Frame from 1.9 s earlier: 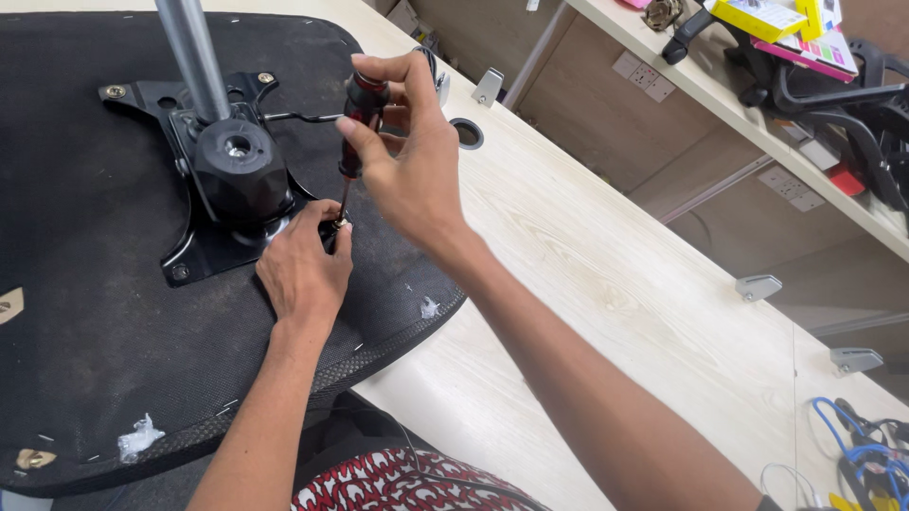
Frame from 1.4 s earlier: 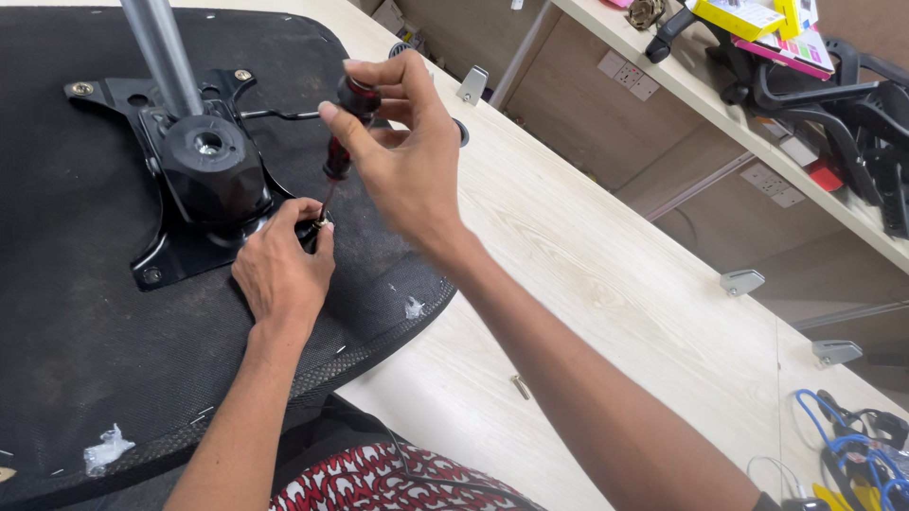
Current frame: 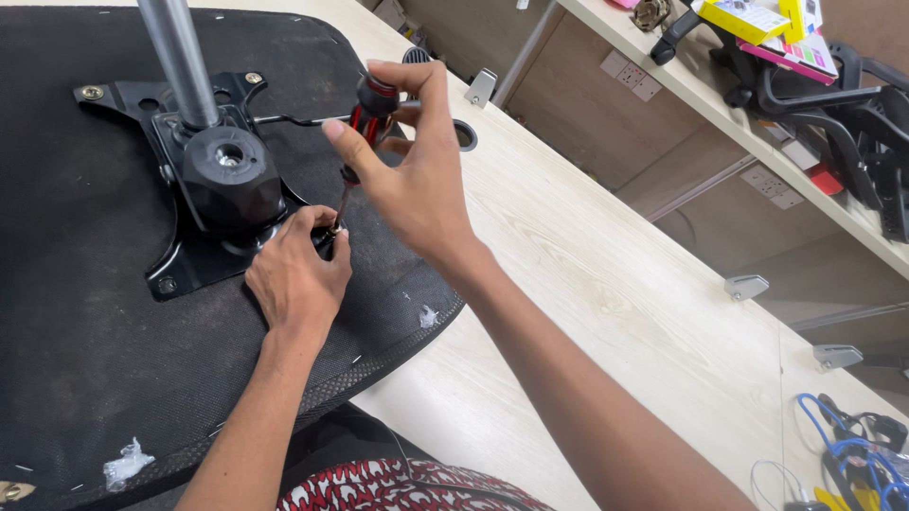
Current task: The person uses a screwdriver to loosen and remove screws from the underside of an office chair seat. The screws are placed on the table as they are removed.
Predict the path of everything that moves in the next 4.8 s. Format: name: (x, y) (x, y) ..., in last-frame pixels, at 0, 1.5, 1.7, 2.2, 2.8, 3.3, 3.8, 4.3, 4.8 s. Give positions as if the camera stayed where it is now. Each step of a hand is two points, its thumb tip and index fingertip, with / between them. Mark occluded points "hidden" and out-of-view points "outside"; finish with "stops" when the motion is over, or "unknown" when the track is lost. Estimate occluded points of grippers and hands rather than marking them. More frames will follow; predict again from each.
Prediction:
red and black screwdriver: (361, 142) (357, 153) (358, 156) (361, 163) (359, 160) (359, 158) (359, 161) (350, 156) (353, 156)
right hand: (336, 136)/(378, 82) (359, 81)/(366, 72) (378, 82)/(358, 73) (376, 117)/(367, 85) (372, 108)/(364, 60) (382, 114)/(386, 54) (378, 113)/(383, 56) (371, 112)/(371, 56) (372, 105)/(369, 59)

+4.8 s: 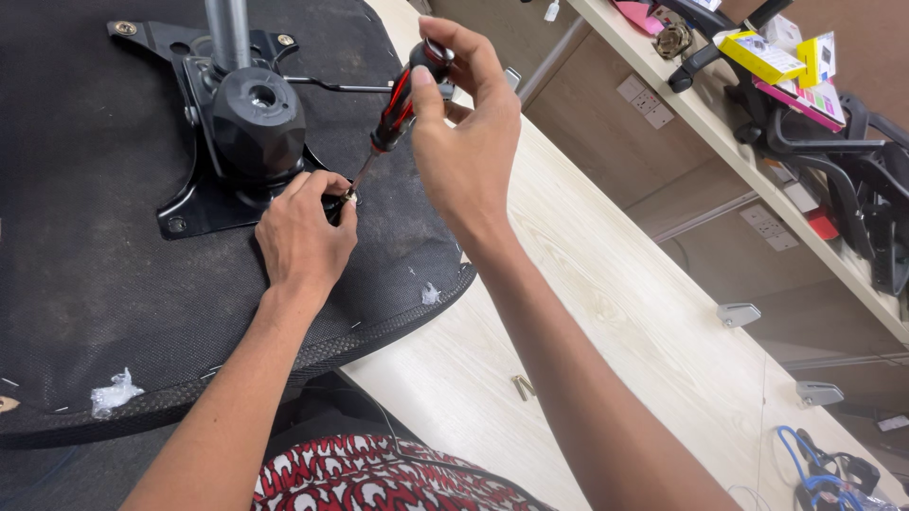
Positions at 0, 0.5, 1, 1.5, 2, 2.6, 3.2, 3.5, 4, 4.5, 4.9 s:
left hand: (348, 204)/(340, 192) (348, 202)/(344, 190) (346, 201)/(342, 189) (344, 204)/(340, 192) (347, 205)/(340, 192) (346, 205)/(339, 192) (344, 208)/(339, 197) (343, 206)/(339, 197) (370, 179)/(351, 173) (404, 138)/(386, 111) (413, 146)/(390, 110)
right hand: (419, 67)/(423, 21) (410, 60)/(423, 24) (408, 48)/(409, 22) (422, 45)/(418, 15) (416, 52)/(416, 26) (409, 56)/(421, 26) (409, 50)/(411, 29) (396, 46)/(397, 23) (421, 58)/(408, 23) (449, 48)/(425, 26) (453, 64)/(420, 46)

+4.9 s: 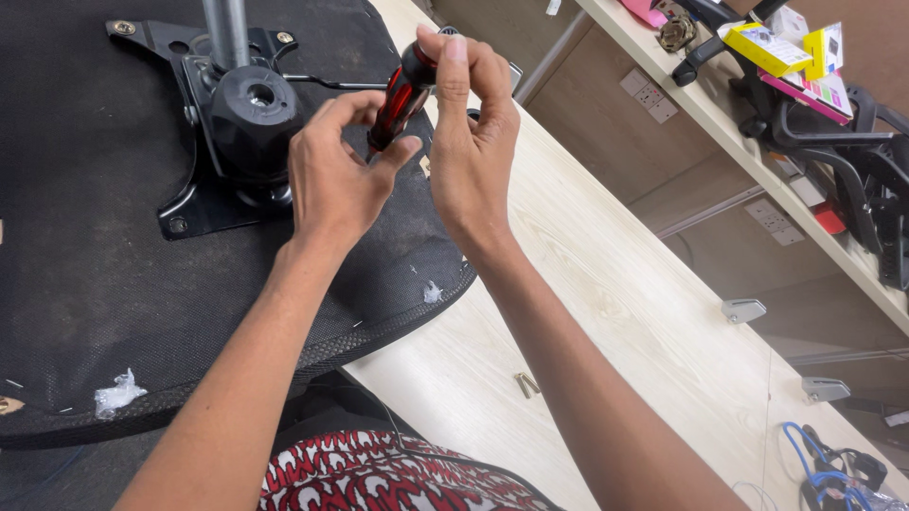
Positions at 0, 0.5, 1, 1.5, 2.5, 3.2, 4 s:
red and black screwdriver: (391, 118) (385, 115) (380, 124) (379, 125) (381, 119) (369, 125) (399, 118)
left hand: (412, 145)/(388, 109) (408, 147)/(385, 115) (415, 155)/(373, 131) (372, 162)/(391, 127) (359, 188)/(348, 179) (359, 191)/(346, 186) (356, 189)/(346, 178)
right hand: (451, 62)/(417, 44) (445, 61)/(414, 49) (441, 60)/(405, 63) (438, 59)/(409, 58) (382, 83)/(397, 33) (358, 100)/(356, 63) (418, 6)/(369, 74)

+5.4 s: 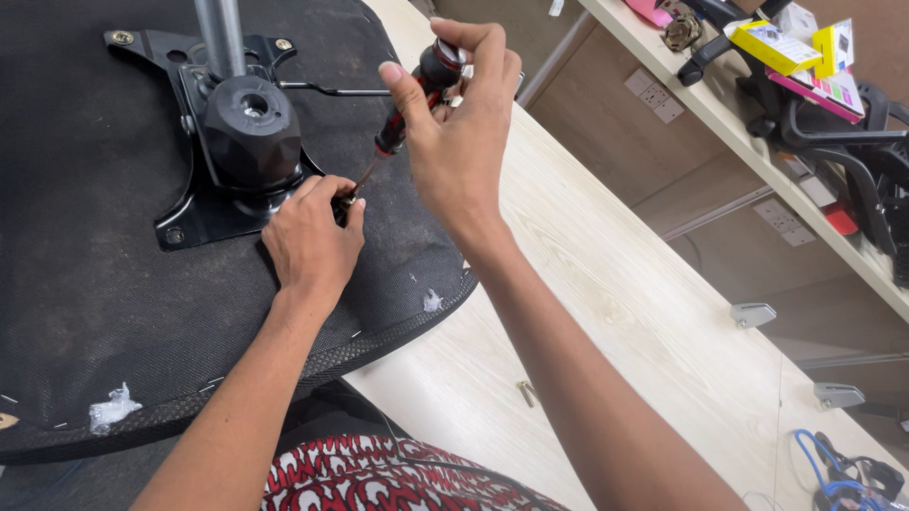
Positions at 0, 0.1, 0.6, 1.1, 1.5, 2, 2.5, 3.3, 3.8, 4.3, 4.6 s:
red and black screwdriver: (398, 125) (397, 120) (380, 115) (377, 115) (382, 119) (386, 118) (381, 125) (383, 121) stops
right hand: (389, 68)/(439, 38) (388, 62)/(427, 18) (366, 84)/(404, 31) (375, 90)/(399, 31) (367, 99)/(413, 49) (369, 78)/(419, 37) (362, 93)/(402, 57) (387, 102)/(412, 54) (402, 104)/(421, 47) (389, 95)/(416, 31) (377, 98)/(409, 39)

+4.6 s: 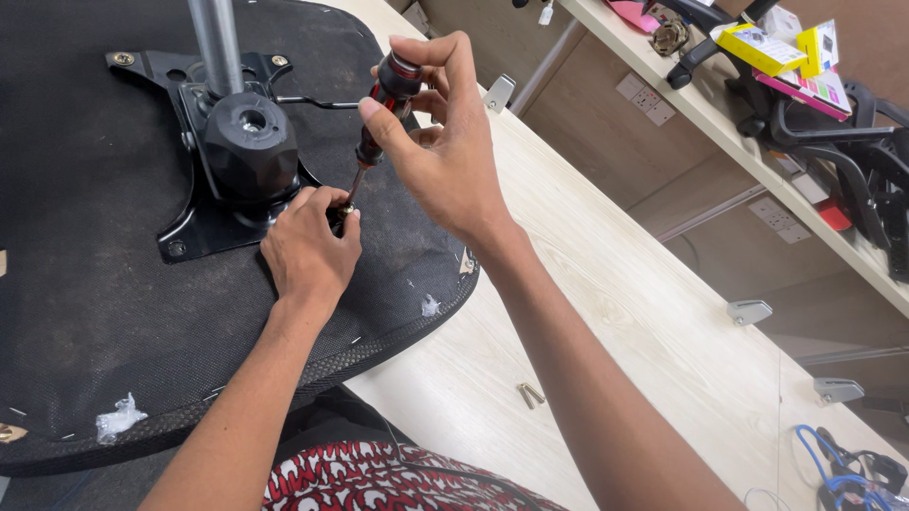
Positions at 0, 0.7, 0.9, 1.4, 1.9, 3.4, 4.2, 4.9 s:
red and black screwdriver: (378, 131) (381, 137) (375, 135) (372, 132) (374, 133) (403, 138) (379, 136) (377, 130)
right hand: (369, 111)/(399, 54) (388, 108)/(403, 81) (368, 107)/(395, 69) (359, 98)/(381, 70) (371, 100)/(391, 73) (419, 108)/(451, 65) (388, 113)/(407, 64) (362, 117)/(401, 52)

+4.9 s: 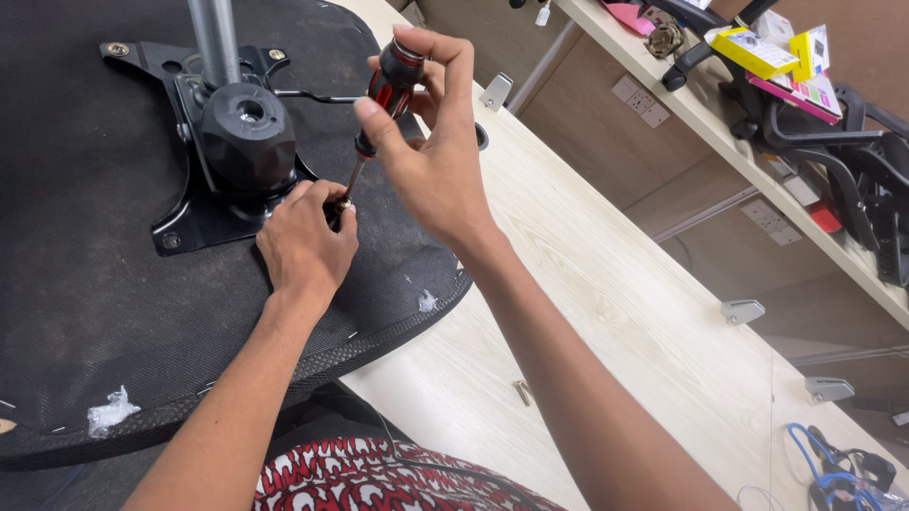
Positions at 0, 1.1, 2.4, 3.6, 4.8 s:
red and black screwdriver: (376, 121) (374, 119) (368, 117) (398, 109) (388, 103)
brass-colored screw: (344, 204) (341, 205) (346, 202) (358, 196) (362, 193)
left hand: (347, 210)/(337, 200) (350, 212)/(335, 203) (356, 206)/(333, 180) (356, 212)/(342, 194) (356, 211)/(346, 197)
right hand: (361, 108)/(401, 41) (379, 100)/(406, 43) (357, 125)/(389, 30) (384, 90)/(426, 45) (359, 82)/(401, 44)

